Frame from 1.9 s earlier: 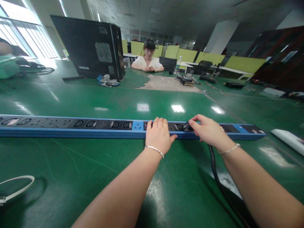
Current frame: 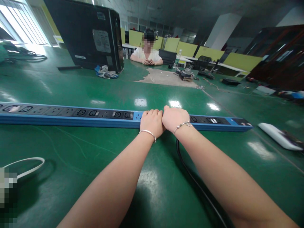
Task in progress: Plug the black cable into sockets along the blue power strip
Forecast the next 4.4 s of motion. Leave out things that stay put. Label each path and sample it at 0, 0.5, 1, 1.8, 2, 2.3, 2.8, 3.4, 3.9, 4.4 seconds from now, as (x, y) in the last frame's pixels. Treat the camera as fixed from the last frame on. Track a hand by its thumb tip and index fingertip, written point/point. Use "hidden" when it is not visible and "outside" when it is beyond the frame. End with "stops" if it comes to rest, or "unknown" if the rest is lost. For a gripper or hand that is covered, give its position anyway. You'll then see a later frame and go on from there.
black power cable with plug: (169, 120) (170, 120) (171, 118) (172, 118) (172, 119) (171, 118) (186, 113) (131, 110) (137, 114) (140, 116)
left hand: (164, 120)/(162, 115) (166, 120)/(166, 108) (170, 120)/(171, 105) (170, 118)/(173, 112) (169, 118)/(172, 112) (168, 118)/(172, 112) (189, 114)/(188, 104) (135, 113)/(134, 106) (141, 116)/(140, 110) (146, 119)/(142, 111)
right hand: (166, 112)/(166, 114) (168, 112)/(168, 113) (173, 104)/(170, 109) (174, 103)/(169, 106) stops

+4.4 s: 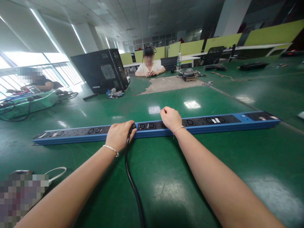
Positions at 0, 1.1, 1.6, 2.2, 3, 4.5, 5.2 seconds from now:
black power cable with plug: (132, 128) (131, 127) (120, 122) (98, 125) (100, 129) (103, 131) (103, 131)
left hand: (136, 130)/(134, 123) (136, 129)/(135, 122) (124, 122)/(122, 117) (103, 125)/(103, 121) (106, 128)/(107, 124) (108, 131)/(109, 124) (109, 132)/(109, 124)
right hand: (163, 111)/(161, 115) (140, 132)/(140, 124) (140, 133)/(140, 124) unknown

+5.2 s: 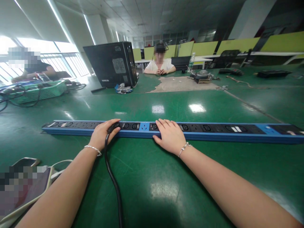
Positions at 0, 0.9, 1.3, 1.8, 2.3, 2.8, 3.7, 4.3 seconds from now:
black power cable with plug: (114, 127) (114, 126) (124, 121) (140, 124) (143, 126) (144, 127) (142, 128) (145, 122)
left hand: (120, 129)/(119, 120) (118, 127)/(119, 121) (127, 123)/(126, 114) (144, 125)/(144, 118) (146, 128)/(148, 122) (147, 129)/(148, 121) (141, 134)/(143, 121) (144, 132)/(143, 122)

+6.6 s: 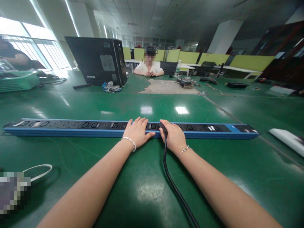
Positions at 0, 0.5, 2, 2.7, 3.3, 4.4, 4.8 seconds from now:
black power cable with plug: (163, 127) (163, 127) (202, 124) (202, 127) (203, 127) (203, 127) (228, 121)
right hand: (161, 128)/(159, 121) (160, 127)/(161, 122) (201, 124)/(200, 120) (198, 128)/(197, 122) (198, 128)/(196, 123) (198, 126)/(197, 122) (231, 120)/(225, 117)

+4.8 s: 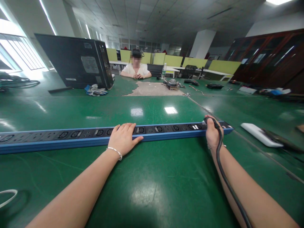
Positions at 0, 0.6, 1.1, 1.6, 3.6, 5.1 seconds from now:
black power cable with plug: (209, 120) (209, 122) (209, 123) (210, 124) (216, 125) (211, 125)

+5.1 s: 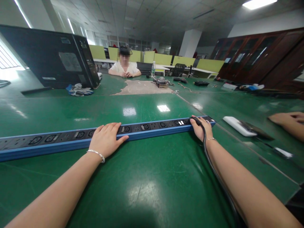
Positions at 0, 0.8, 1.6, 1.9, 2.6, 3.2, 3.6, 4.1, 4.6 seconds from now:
black power cable with plug: (196, 120) (202, 115) (174, 120) (175, 122) (173, 123) (174, 124) (174, 124) (157, 121) (140, 122)
right hand: (192, 120)/(191, 117) (201, 115)/(198, 113) (171, 120)/(170, 120) (171, 122)/(171, 119) (170, 125)/(171, 119) (170, 125)/(168, 119) (170, 125)/(169, 119) (155, 122)/(155, 117) (135, 123)/(136, 119)

